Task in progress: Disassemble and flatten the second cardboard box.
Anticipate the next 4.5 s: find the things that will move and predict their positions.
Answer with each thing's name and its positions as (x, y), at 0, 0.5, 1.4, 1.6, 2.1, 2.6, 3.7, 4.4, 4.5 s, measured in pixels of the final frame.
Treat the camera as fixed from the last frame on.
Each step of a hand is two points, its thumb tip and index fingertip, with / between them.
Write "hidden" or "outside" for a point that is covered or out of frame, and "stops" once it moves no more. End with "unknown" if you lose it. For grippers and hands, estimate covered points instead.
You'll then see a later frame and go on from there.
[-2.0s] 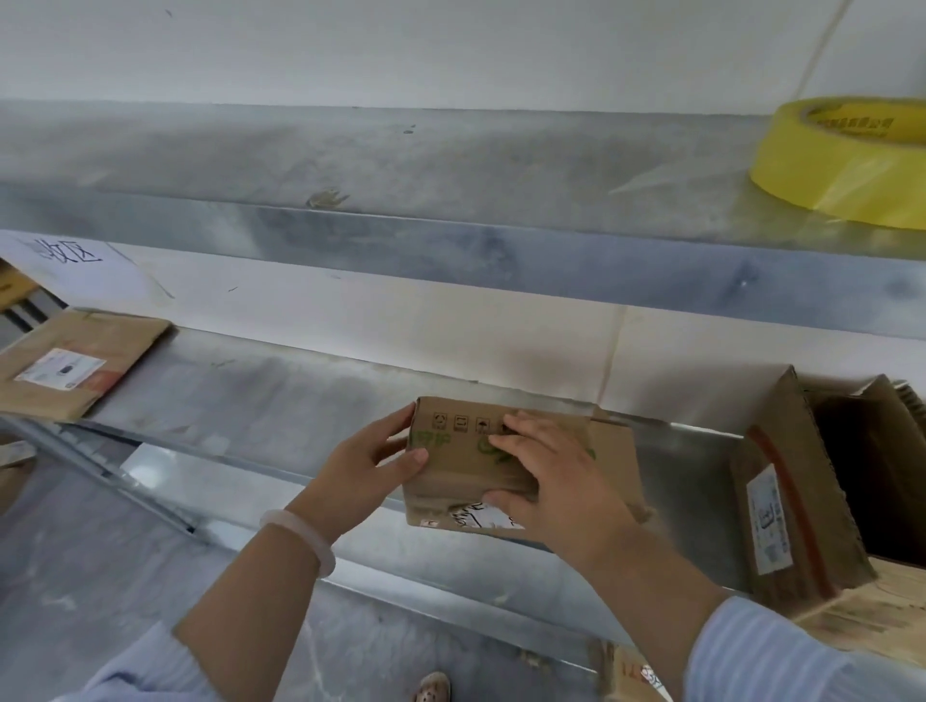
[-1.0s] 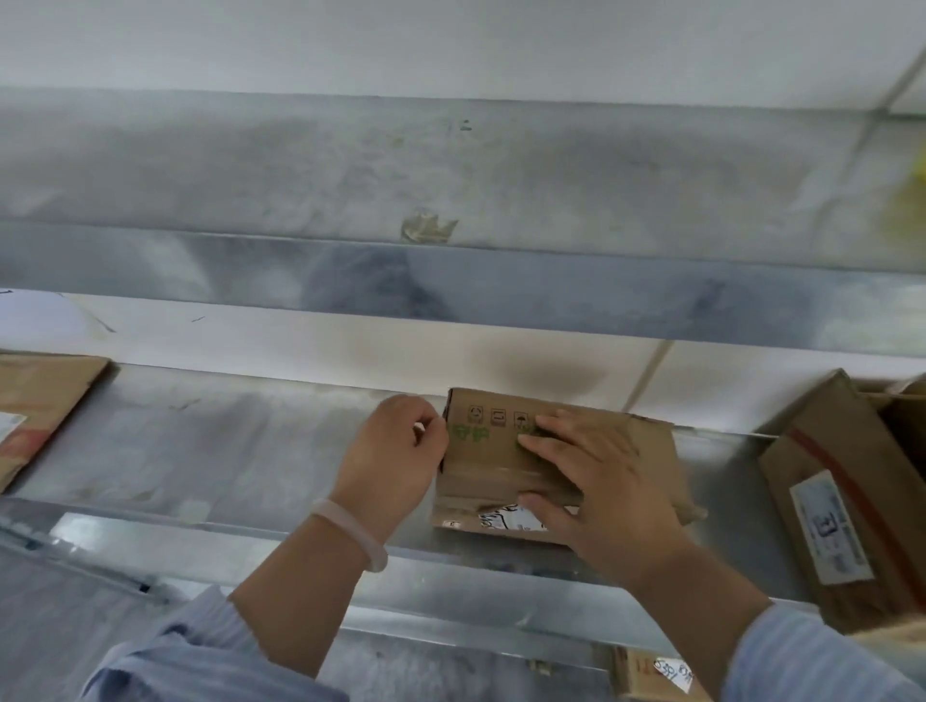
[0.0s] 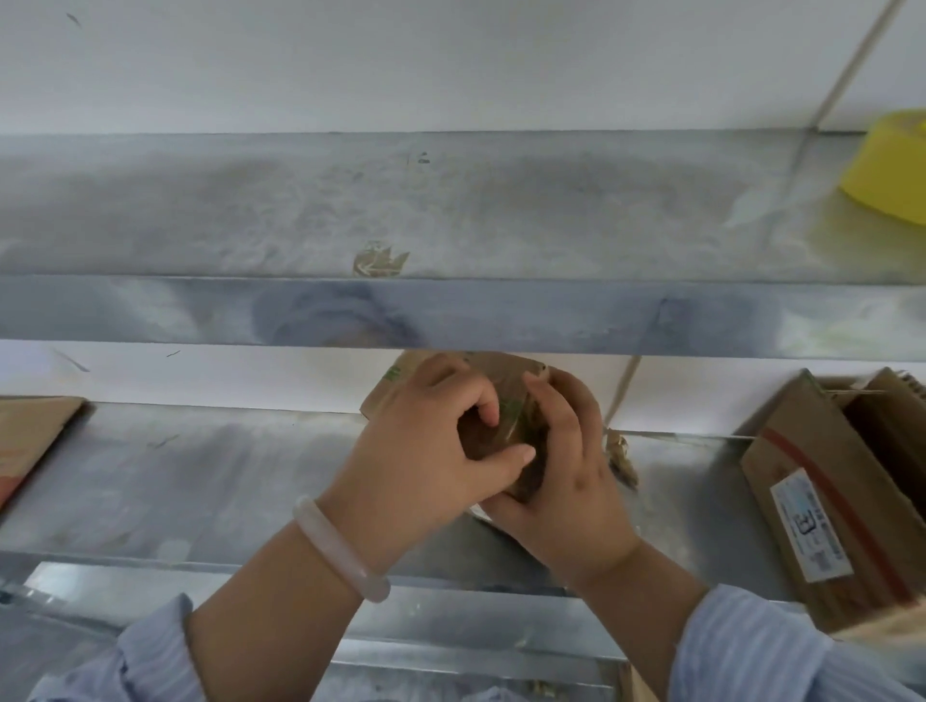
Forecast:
small cardboard box with green print and 7786 label: (485, 431) (494, 434) (475, 428) (476, 429) (475, 434) (474, 435) (456, 442) (469, 440) (469, 440)
strip of clear packing tape with green print: hidden hidden hidden hidden hidden hidden (454, 432) (454, 409) (456, 408)
left hand: (527, 448)/(494, 424) (522, 418)/(498, 430) (480, 408)/(464, 432) (487, 412)/(473, 433) (483, 410)/(468, 425) (478, 410)/(459, 412) (443, 412)/(441, 439) (430, 386)/(430, 412) (433, 383)/(433, 408)
right hand: (475, 467)/(530, 378) (467, 473)/(524, 387) (456, 488)/(501, 384) (458, 494)/(507, 385) (449, 502)/(491, 392) (443, 491)/(483, 389) (440, 499)/(479, 392) (452, 496)/(490, 388) (453, 493)/(494, 387)

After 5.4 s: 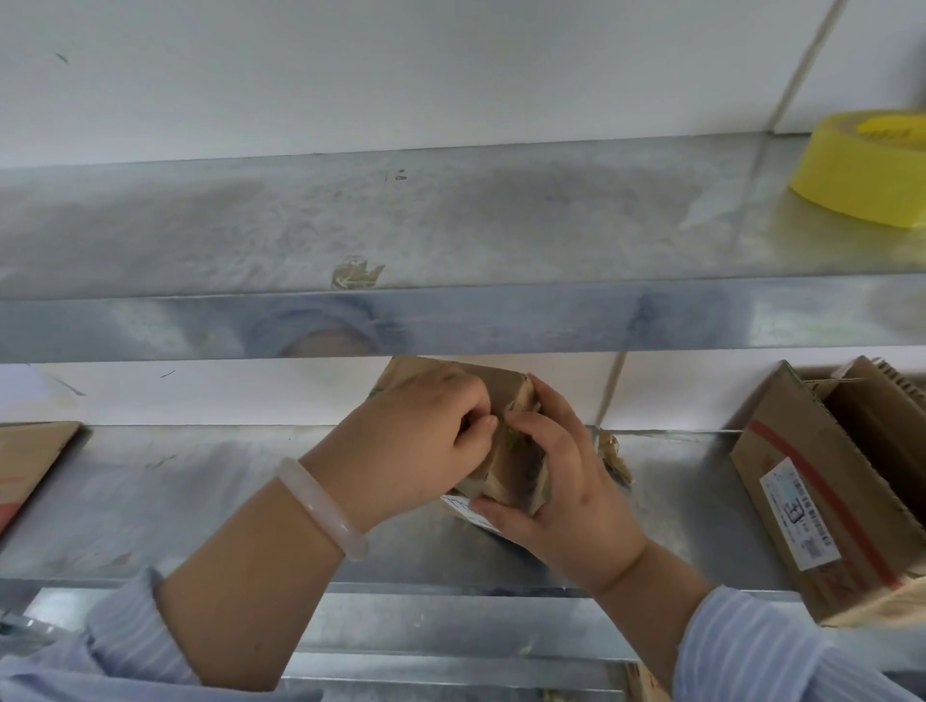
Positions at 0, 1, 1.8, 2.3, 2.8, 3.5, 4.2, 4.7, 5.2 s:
small cardboard box with green print and 7786 label: (489, 441) (484, 442) (503, 451) (492, 454) (501, 455) (499, 480) (503, 461) (497, 466) (492, 470)
strip of clear packing tape with green print: (498, 424) (456, 394) (494, 393) (462, 402) (486, 379) (506, 376) (503, 384) (489, 394) (492, 398)
left hand: (497, 415)/(474, 428) (426, 395)/(417, 413) (495, 395)/(492, 401) (448, 379)/(449, 383) (505, 407)/(463, 373) (493, 419)/(472, 408) (491, 404)/(475, 401) (464, 404)/(458, 415) (485, 398)/(467, 413)
right hand: (475, 493)/(511, 406) (479, 478)/(507, 404) (503, 471)/(534, 404) (496, 474)/(522, 407) (508, 462)/(526, 396) (509, 455)/(545, 385) (498, 464)/(533, 401) (499, 474)/(531, 414) (480, 495)/(506, 433)

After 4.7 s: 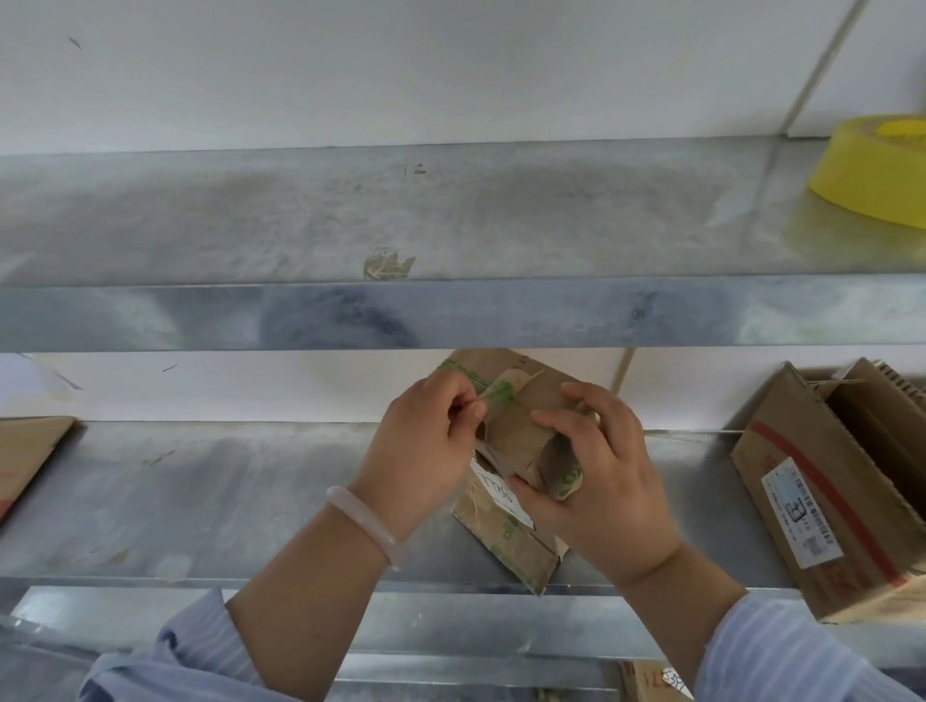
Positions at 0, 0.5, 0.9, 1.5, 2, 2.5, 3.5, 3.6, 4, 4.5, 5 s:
small cardboard box with green print and 7786 label: (509, 463) (504, 467) (486, 474) (476, 473) (470, 470) (510, 473) (534, 470) (534, 472) stops
left hand: (476, 401)/(470, 412) (496, 396)/(478, 410) (494, 404)/(477, 407) (464, 393)/(454, 405) (454, 407)/(451, 409) (437, 464)/(434, 472) (437, 504)/(436, 480) (433, 511)/(432, 494) (432, 508)/(434, 514) (429, 503)/(431, 514) (427, 492)/(417, 512)
right hand: (510, 471)/(544, 412) (491, 492)/(519, 430) (478, 509)/(497, 441) (467, 506)/(483, 437) (471, 511)/(482, 458) (474, 547)/(458, 522) (468, 531)/(470, 465) (469, 544)/(470, 476) stops

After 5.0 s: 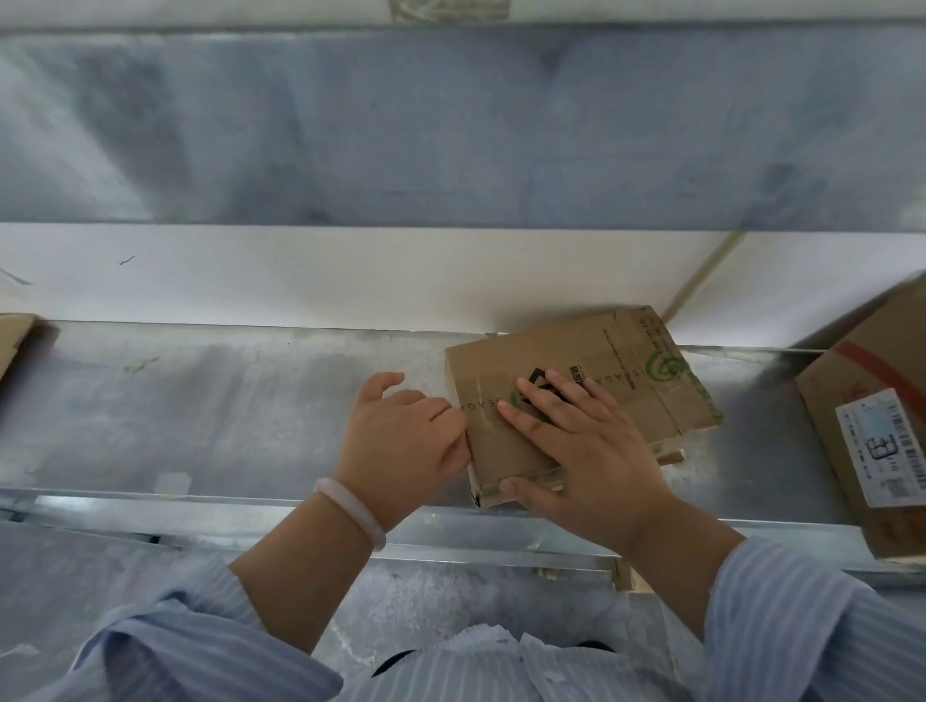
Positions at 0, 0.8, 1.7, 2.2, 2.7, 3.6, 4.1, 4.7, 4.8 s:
strip of clear packing tape with green print: hidden hidden hidden hidden hidden (494, 420) (511, 425) (454, 386) (440, 393)
left hand: (453, 417)/(442, 440) (454, 428)/(464, 428) (443, 392)/(441, 399) (477, 425)/(482, 435) (461, 418)/(460, 421) (472, 406)/(469, 413) (517, 413)/(507, 407) (426, 382)/(443, 390) (414, 397)/(435, 398)
right hand: (502, 475)/(503, 402) (508, 476)/(504, 406) (511, 480)/(504, 405) (511, 480)/(504, 406) (516, 482)/(528, 437) (517, 480)/(528, 435) (518, 477)/(530, 433) (524, 472)/(534, 431) (525, 473)/(533, 430)

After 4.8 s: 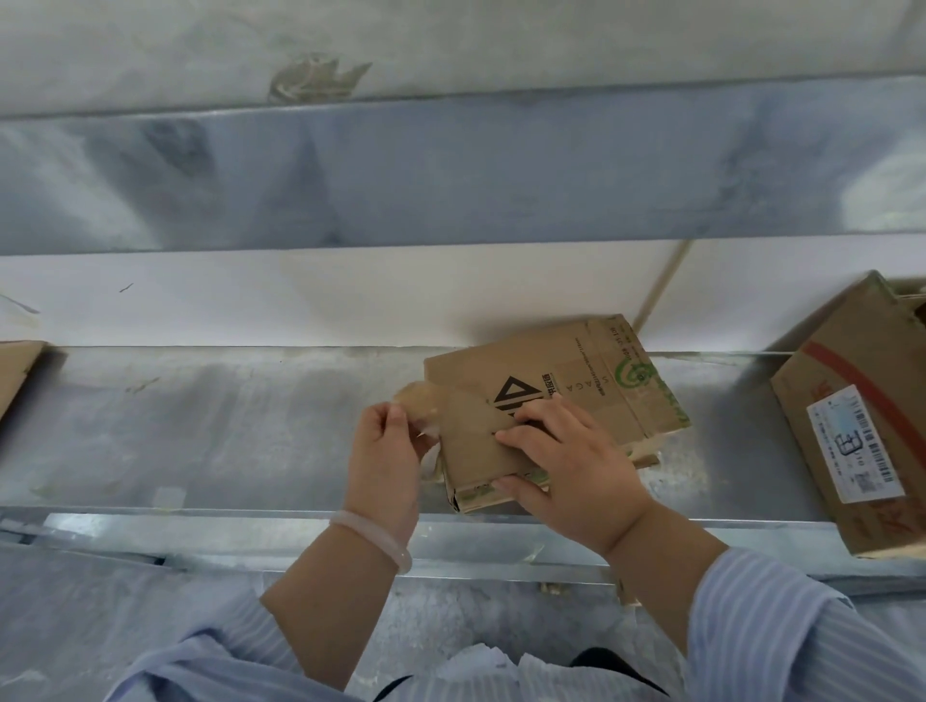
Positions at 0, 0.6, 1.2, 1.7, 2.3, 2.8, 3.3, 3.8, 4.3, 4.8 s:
small cardboard box with green print and 7786 label: (550, 407) (551, 407) (539, 397) (479, 390) (519, 374) (519, 373) (505, 372) (498, 383) (510, 443) (546, 482)
strip of clear packing tape with green print: (418, 402) (412, 400) (391, 397) (441, 283) (475, 303) (485, 290) (472, 294) (463, 307) (520, 309) hidden
left hand: (393, 408)/(413, 408) (440, 392)/(429, 395) (387, 393)/(399, 389) (465, 264)/(470, 284) (457, 243)/(472, 228) (462, 230)/(481, 226) (481, 311)/(486, 284) (454, 293)/(471, 280) (497, 293)/(534, 284) (458, 365)/(464, 383)
right hand: (499, 477)/(507, 436) (478, 497)/(480, 413) (470, 462)/(474, 394) (485, 344)/(498, 245) (568, 310)/(542, 252) (530, 368)/(515, 295) (482, 395)/(488, 306) (509, 405)/(515, 293) (574, 341)/(569, 292) (491, 409)/(505, 324)

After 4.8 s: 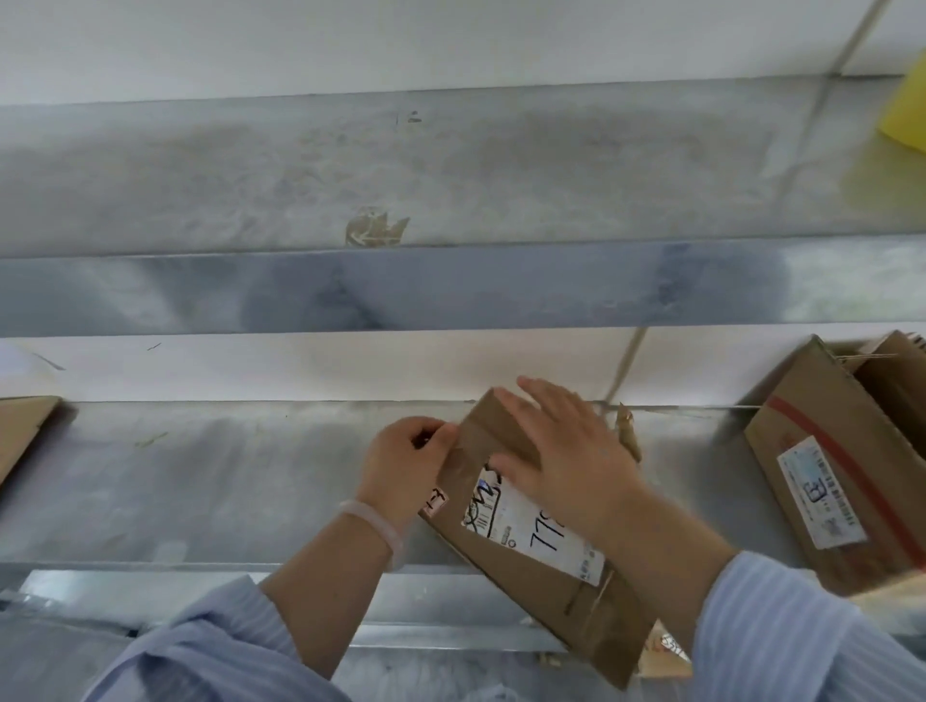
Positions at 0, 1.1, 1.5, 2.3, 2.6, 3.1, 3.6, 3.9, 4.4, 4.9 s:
small cardboard box with green print and 7786 label: (538, 528) (526, 497) (523, 498) (479, 458) (486, 417) (502, 430) (498, 450) stops
strip of clear packing tape with green print: hidden (418, 459) (393, 490) (391, 363) (453, 368) (454, 402) (447, 382) (437, 380) (435, 366) (423, 360)
left hand: (456, 418)/(461, 436) (400, 448)/(413, 449) (375, 467)/(392, 465) (380, 362)/(372, 366) (429, 351)/(428, 364) (473, 414)/(438, 407) (446, 386)/(446, 366) (409, 373)/(416, 356) (484, 400)/(450, 359) (433, 344)/(430, 357)
right hand: (486, 459)/(497, 381) (464, 530)/(470, 416) (462, 541)/(467, 420) (482, 420)/(521, 341) (516, 408)/(546, 351) (510, 451)/(546, 382) (510, 457)/(504, 386) (526, 457)/(521, 392) (529, 465)/(520, 399) (513, 460)/(501, 389)

